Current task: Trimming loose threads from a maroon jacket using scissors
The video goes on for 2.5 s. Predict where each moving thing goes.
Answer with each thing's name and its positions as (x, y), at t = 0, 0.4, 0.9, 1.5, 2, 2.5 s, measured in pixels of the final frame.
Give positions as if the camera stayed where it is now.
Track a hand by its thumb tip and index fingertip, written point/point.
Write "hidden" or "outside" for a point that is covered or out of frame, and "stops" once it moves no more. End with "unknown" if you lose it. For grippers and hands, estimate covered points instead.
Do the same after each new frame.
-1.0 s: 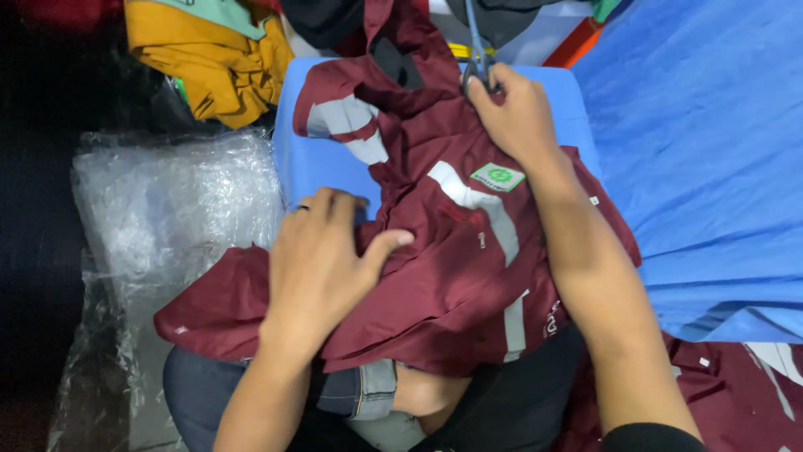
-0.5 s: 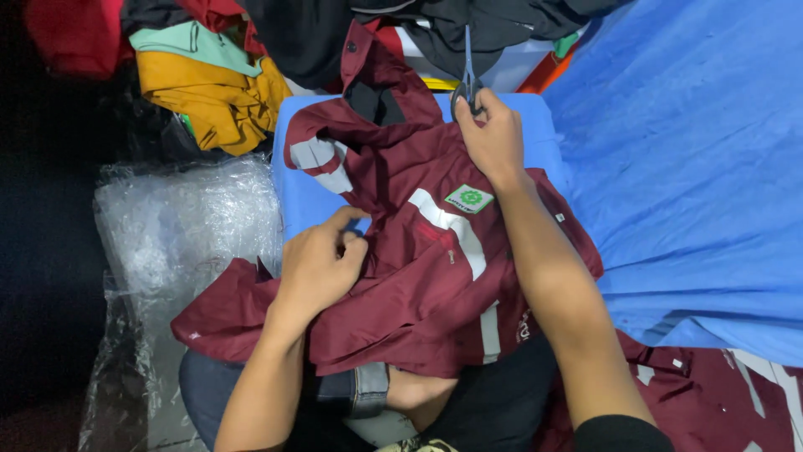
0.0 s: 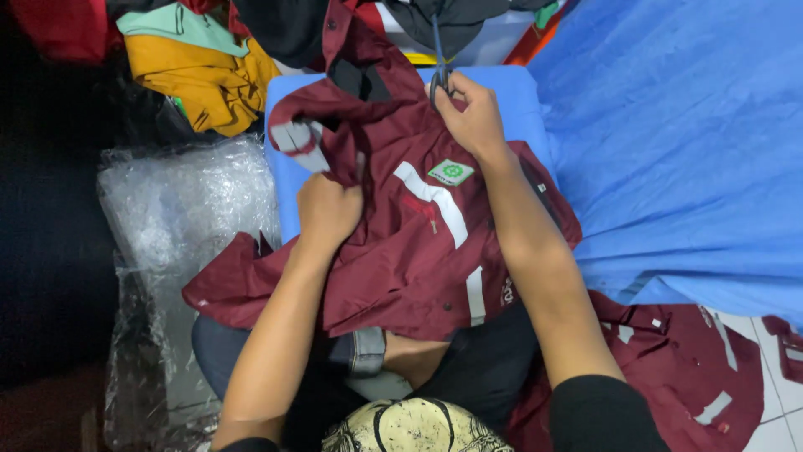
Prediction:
maroon jacket with reflective stripes and green patch: (408, 220) (389, 204) (392, 213) (386, 229) (391, 238) (519, 290)
black-handled scissors: (442, 69) (524, 77) (509, 109) (507, 115) (573, 172) hidden
left hand: (356, 164)/(341, 190) (304, 135)/(304, 117) (335, 228)/(320, 235) (332, 159)/(335, 169) (356, 139)/(349, 138) (394, 314)/(353, 327)
right hand: (431, 86)/(444, 104) (509, 81)/(501, 81) (500, 129)/(515, 140) (495, 133)/(509, 140) (559, 188)/(569, 187) (753, 213)/(733, 224)

